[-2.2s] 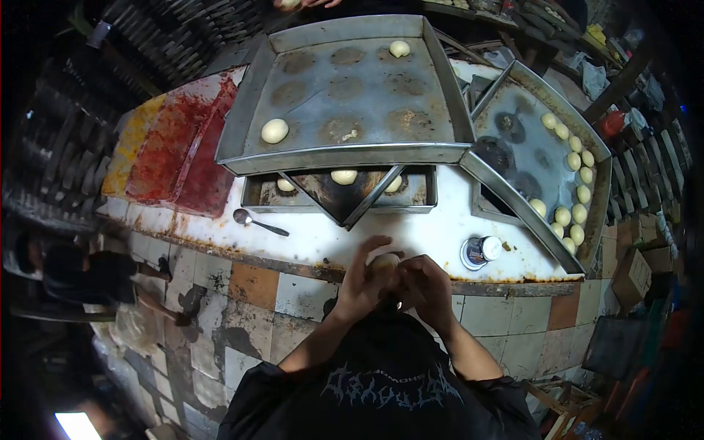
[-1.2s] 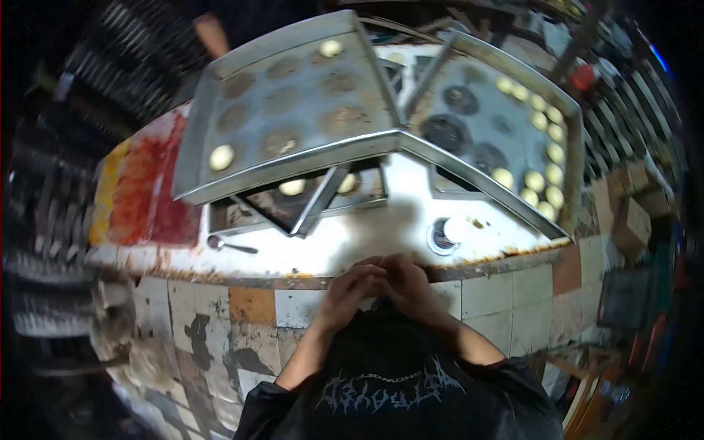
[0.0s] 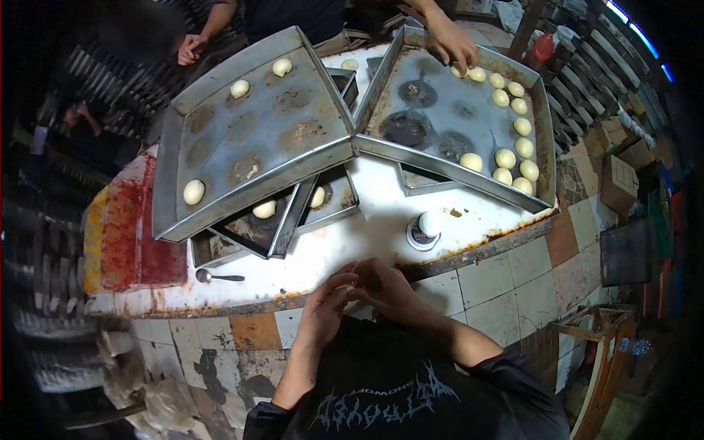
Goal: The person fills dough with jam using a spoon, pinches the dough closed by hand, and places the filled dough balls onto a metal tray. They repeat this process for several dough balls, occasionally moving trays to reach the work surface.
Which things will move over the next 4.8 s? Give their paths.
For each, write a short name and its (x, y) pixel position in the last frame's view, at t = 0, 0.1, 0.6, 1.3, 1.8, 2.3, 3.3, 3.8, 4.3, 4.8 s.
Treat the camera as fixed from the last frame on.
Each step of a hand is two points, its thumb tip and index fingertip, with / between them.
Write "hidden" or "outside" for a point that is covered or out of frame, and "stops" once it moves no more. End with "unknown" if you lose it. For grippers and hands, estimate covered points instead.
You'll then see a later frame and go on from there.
pale dough ball: hidden (343, 280) (351, 271) (360, 261) hidden hidden (239, 162) stops
pale dough ball: (505, 158) (505, 158) (505, 158) (505, 158) (505, 158) (505, 158) (407, 296) (269, 420) (228, 417) (195, 340)
metal spoon: (218, 276) (218, 276) (218, 276) (218, 276) (218, 276) (218, 276) (218, 276) (218, 276) (218, 276) (200, 282)
left hand: (343, 288)/(350, 274) (343, 283)/(345, 266) (342, 276)/(347, 265) (304, 283)/(304, 269) (254, 346)/(266, 333) (208, 439)/outside outside outside/(278, 411) (221, 414)/(217, 400) (195, 338)/(196, 327)
right hand: (355, 287)/(359, 279) (351, 290)/(355, 281) (351, 279)/(352, 270) (349, 268)/(349, 262) (349, 266)/(355, 254) (215, 170)/(220, 160) (506, 163)/(504, 160) (289, 423)/(285, 422) (194, 358)/(196, 352) (203, 295)/(201, 289)

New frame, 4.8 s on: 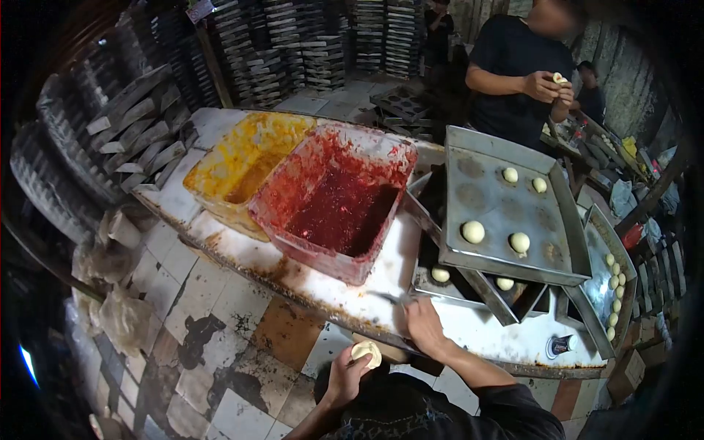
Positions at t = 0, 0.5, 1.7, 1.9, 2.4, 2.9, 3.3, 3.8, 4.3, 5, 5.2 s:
pale dough ball: (366, 354) (276, 275) (292, 269) (324, 301) (354, 380) (364, 417) (454, 428) (530, 426) (516, 381) (532, 344) (512, 339)
metal spoon: (392, 299) (331, 174) (352, 280) (385, 308) (402, 306) stops
left hand: (368, 353)/(364, 340) (270, 291)/(286, 264) (241, 274)/(295, 254) (304, 315)/(312, 286) (336, 379)/(348, 359) (338, 423)/(364, 407) (455, 433)/(456, 414) (536, 431)/(549, 420) (515, 390)/(531, 383) (535, 350)/(543, 344) (526, 346)/(532, 338)
right hand: (406, 317)/(407, 310) (327, 179)/(326, 177) (339, 278)/(335, 269) (380, 305)/(377, 300) (342, 365)/(341, 365) outside/(358, 429) outside (538, 423)/(543, 415) (524, 390)/(530, 381) (544, 347)/(546, 345) (530, 328)/(527, 325)

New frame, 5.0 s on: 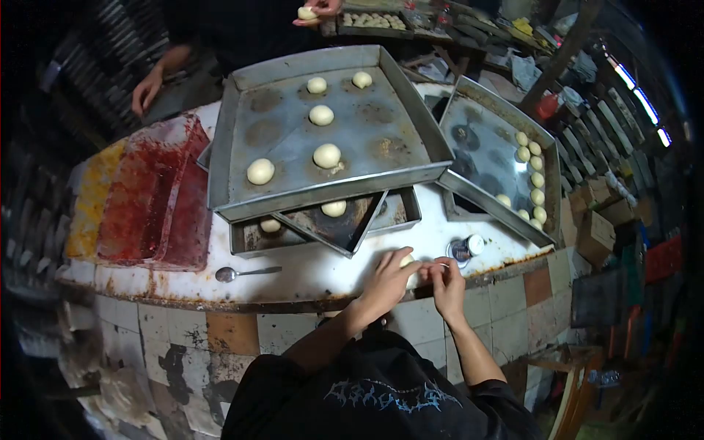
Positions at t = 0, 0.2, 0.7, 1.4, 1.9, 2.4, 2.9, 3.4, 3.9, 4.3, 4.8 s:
pale dough ball: (409, 265) (382, 266) (383, 221) (385, 148) stops
pale dough ball: (503, 201) (503, 201) (503, 201) (506, 198) (508, 195) (354, 349) (226, 401) (210, 341) (135, 308) (117, 294) (108, 286)
metal spoon: (245, 273) (245, 273) (245, 273) (245, 273) (245, 273) (245, 273) (245, 273) (245, 273) (259, 275) (157, 202) (148, 243)
left hand: (407, 275)/(417, 265) (390, 275)/(393, 263) (346, 326)/(353, 313) (356, 337)/(360, 321) (403, 351)/(403, 334) (310, 421)/(319, 406) (218, 399)/(234, 389) (195, 341)/(214, 323) (128, 310)/(144, 293) (110, 301)/(123, 283) (103, 296)/(112, 272)
right hand: (427, 266)/(429, 262) (396, 247)/(394, 245) (400, 275)/(403, 265) (447, 133)/(448, 122) (513, 195)/(512, 188) (363, 346)/(367, 334) (236, 422)/(232, 417) (236, 289)/(236, 281) (256, 281)/(256, 278) (147, 208)/(146, 202) (128, 235)/(133, 235)

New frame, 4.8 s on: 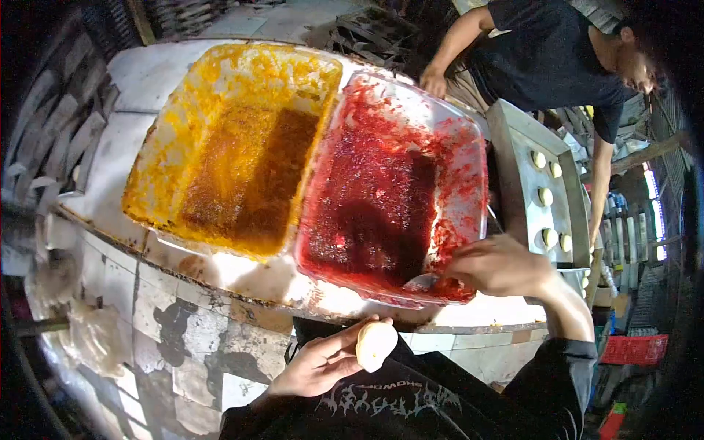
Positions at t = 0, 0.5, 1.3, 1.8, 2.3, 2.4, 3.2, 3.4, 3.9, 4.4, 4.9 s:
pale dough ball: (375, 344) (477, 350) (438, 438) (485, 426) (528, 399) (529, 401) (504, 385) (518, 376) (564, 343) (544, 347) (522, 350)
metal spoon: (442, 276) (477, 314) (449, 306) stops
left hand: (365, 363)/(374, 316) (463, 374)/(470, 340) outside/(438, 430) (476, 428)/(483, 409) (523, 390)/(529, 384) (527, 389)/(531, 385) (502, 377)/(509, 372) (518, 374)/(526, 361) (563, 348)/(564, 345) (551, 339)/(554, 335) (518, 350)/(522, 341)
right hand: (464, 277)/(451, 270) (488, 324)/(491, 322) (435, 430)/(434, 425) (491, 432)/(496, 430) (528, 410)/(533, 408) (529, 412)/(534, 410) (507, 388)/(514, 385) (519, 376)/(522, 370) (559, 351)/(566, 344) (554, 345)/(563, 338) (523, 355)/(529, 349)

